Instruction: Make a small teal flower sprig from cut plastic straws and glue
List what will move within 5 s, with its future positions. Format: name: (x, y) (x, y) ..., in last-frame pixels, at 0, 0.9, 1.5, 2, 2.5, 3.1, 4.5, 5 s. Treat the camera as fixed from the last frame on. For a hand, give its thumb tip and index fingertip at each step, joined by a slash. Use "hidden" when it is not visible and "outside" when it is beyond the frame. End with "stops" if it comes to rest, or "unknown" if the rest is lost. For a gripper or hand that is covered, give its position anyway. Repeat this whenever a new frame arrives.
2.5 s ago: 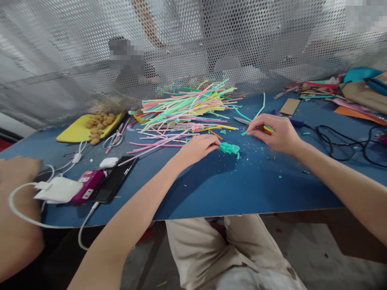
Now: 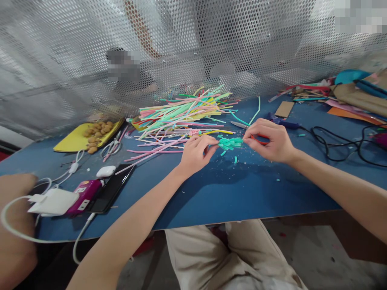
right hand: (246, 142)/(246, 143) (246, 142)/(245, 143) (244, 143)/(243, 140) (242, 143)/(242, 144) (241, 142)/(241, 144) (252, 125)/(251, 126) (247, 134)/(244, 133) (246, 133)/(241, 131)

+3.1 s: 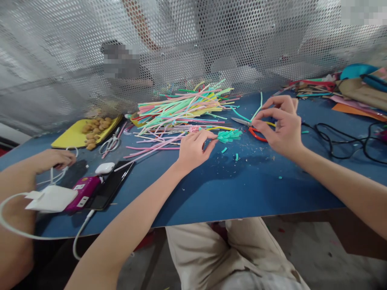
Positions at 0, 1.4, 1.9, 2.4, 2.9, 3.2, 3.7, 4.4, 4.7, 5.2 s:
teal flower sprig: (229, 136) (229, 134) (230, 135) (230, 137) (231, 174) (227, 177) stops
left hand: (217, 141)/(215, 139) (213, 139)/(213, 137) (214, 140)/(214, 138) (214, 142)/(215, 141) (218, 164)/(216, 169) (219, 155)/(221, 155) (220, 145)/(222, 142) (217, 144)/(217, 143) (215, 140)/(214, 141) (218, 144)/(218, 142)
right hand: (254, 121)/(254, 122) (249, 130)/(246, 129) (248, 130)/(243, 127) (256, 122)/(255, 124) (263, 111)/(260, 115) (244, 134)/(240, 131) (269, 129)/(228, 142) (272, 128)/(226, 145) stops

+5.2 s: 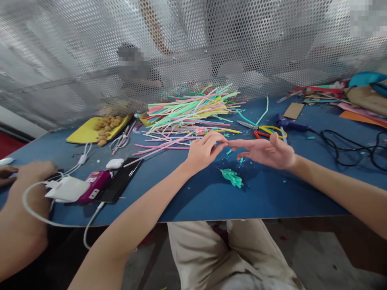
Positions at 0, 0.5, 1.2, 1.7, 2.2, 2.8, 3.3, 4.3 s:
left hand: (224, 145)/(224, 143) (223, 145)/(223, 145) (218, 139)/(218, 139) (221, 141)/(219, 141) (228, 150)/(228, 149) (234, 157)/(238, 153) stops
right hand: (277, 130)/(233, 146) (279, 130)/(232, 148) (244, 146)/(242, 147) (242, 152)/(243, 152) (239, 153)/(243, 148) stops

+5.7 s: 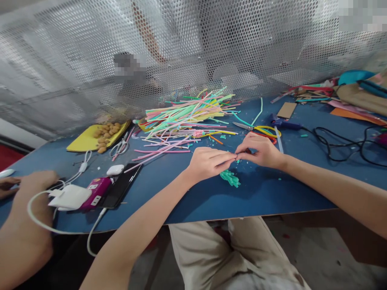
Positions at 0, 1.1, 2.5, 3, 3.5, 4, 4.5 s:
left hand: (233, 161)/(235, 160) (227, 154)/(229, 156) (236, 162)/(233, 160) (236, 164)/(232, 162) (236, 163)/(232, 161) (235, 160)/(231, 158) (232, 154)/(228, 153)
right hand: (236, 160)/(237, 156) (236, 157)/(233, 153) (240, 159)/(243, 160) (240, 159)/(244, 163) (238, 158)/(237, 162) (237, 156)/(237, 146) (236, 151)/(234, 138)

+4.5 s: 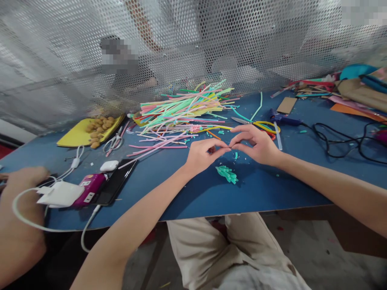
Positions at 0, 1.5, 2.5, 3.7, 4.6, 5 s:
teal flower sprig: (227, 174) (227, 174) (229, 177) (230, 139) (233, 146) (233, 148)
left hand: (229, 150)/(226, 149) (215, 149)/(215, 144) (220, 175)/(220, 172) (217, 142)/(215, 140) (220, 147)/(220, 145) (220, 148)/(220, 146)
right hand: (234, 148)/(232, 133) (249, 180)/(246, 172) (248, 143)/(247, 146) (244, 140)/(239, 137) (240, 140)/(238, 140) (236, 143)/(238, 145)

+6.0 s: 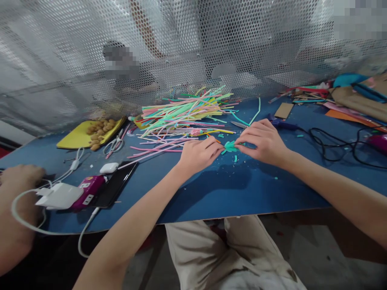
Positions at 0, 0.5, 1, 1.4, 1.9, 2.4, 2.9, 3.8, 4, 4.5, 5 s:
teal flower sprig: (231, 147) (231, 143) (233, 140) (237, 141) (240, 144) (227, 130) (229, 136) (230, 142) (231, 143) (232, 151) (232, 151)
left hand: (222, 150)/(219, 148) (218, 146)/(216, 144) (218, 144)/(217, 144) (220, 144)/(219, 145) (221, 147)/(223, 147) (212, 138)/(214, 138) (215, 144)/(218, 142) (218, 147)/(218, 144) (218, 147)/(219, 143) (219, 150)/(223, 146) (219, 151)/(222, 147)
right hand: (237, 146)/(237, 145) (244, 135)/(245, 138) (250, 130)/(240, 130) (236, 158)/(229, 137) (230, 153)/(231, 158) (253, 122)/(250, 127) (241, 137)/(240, 132) (241, 138)/(239, 140) (243, 136)/(241, 138) (236, 146)/(236, 147) (247, 132)/(246, 134)

